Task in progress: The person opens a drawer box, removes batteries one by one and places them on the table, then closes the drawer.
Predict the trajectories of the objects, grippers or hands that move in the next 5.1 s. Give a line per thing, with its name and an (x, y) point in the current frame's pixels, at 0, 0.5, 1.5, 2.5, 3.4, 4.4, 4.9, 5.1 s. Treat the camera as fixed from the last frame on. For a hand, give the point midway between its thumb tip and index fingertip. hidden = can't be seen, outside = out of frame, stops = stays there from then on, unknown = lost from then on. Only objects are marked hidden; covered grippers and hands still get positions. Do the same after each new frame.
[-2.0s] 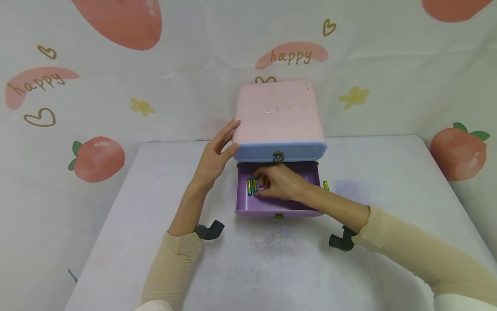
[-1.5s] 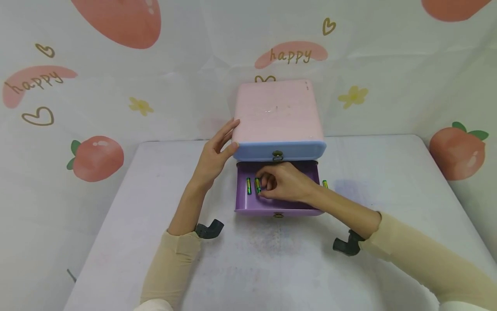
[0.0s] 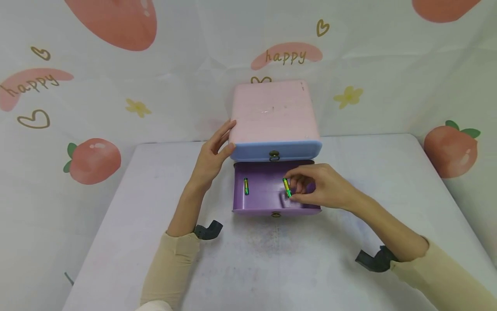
green and yellow battery: (287, 187) (303, 185) (322, 187) (325, 196) (322, 200) hidden hidden hidden
right hand: (287, 191) (303, 190) (324, 192) (327, 199) (324, 203) (319, 209) stops

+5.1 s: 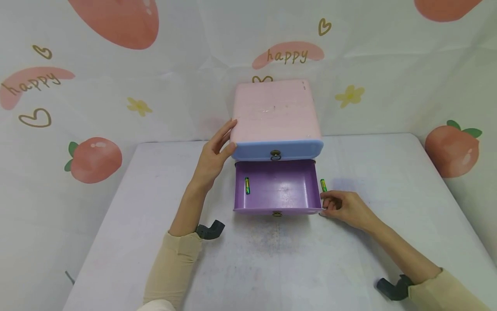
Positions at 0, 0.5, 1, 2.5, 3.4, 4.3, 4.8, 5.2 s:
right hand: (321, 208) (321, 205) (325, 196) (315, 184) (284, 189) (266, 188) (258, 188) (255, 186)

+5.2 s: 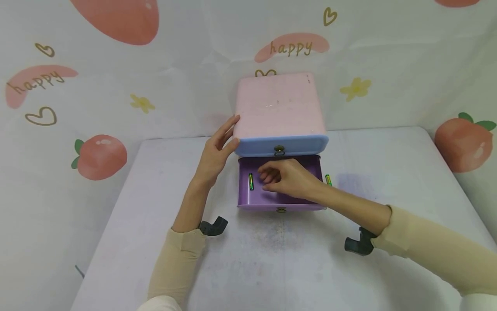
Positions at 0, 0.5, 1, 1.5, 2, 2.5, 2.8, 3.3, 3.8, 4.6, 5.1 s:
green and yellow battery: (251, 181) (251, 181) (251, 181) (251, 181) (250, 181) (250, 182) (251, 180) (253, 183) (256, 183) (268, 184) (276, 183)
right hand: (259, 182) (254, 181) (253, 181) (251, 181) (248, 183) (247, 184) (248, 184) (250, 186) (254, 186) (266, 189) (275, 186)

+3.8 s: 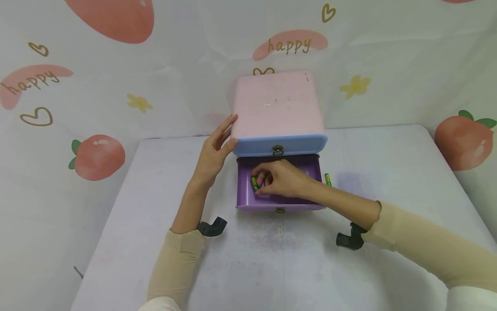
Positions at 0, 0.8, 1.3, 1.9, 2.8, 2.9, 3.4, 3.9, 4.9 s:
green and yellow battery: (255, 183) (266, 185) (275, 183) (287, 181) (308, 177) (310, 177) (321, 178) (328, 183) (337, 189)
right hand: (252, 186) (264, 189) (273, 186) (285, 185) (307, 181) (309, 181) (321, 183) (329, 187) (338, 193)

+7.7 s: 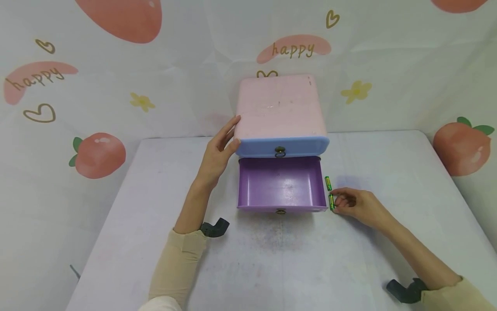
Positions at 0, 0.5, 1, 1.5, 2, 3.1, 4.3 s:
right hand: (333, 205) (336, 206) (336, 211) (329, 221) (318, 227) (298, 225) (284, 222)

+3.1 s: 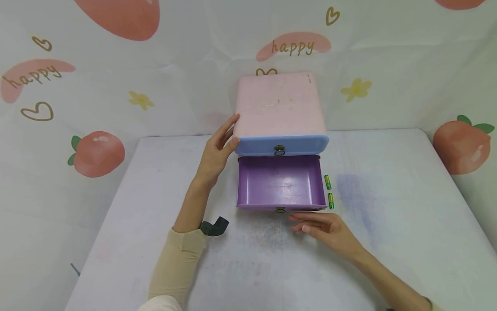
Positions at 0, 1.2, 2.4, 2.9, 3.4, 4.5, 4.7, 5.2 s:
purple drawer: (280, 183) (280, 183) (280, 184) (280, 182) (280, 176) (280, 170) (280, 168) (279, 166)
right hand: (298, 224) (284, 221) (269, 219) (268, 216) (270, 208) (272, 191) (271, 188) (269, 180)

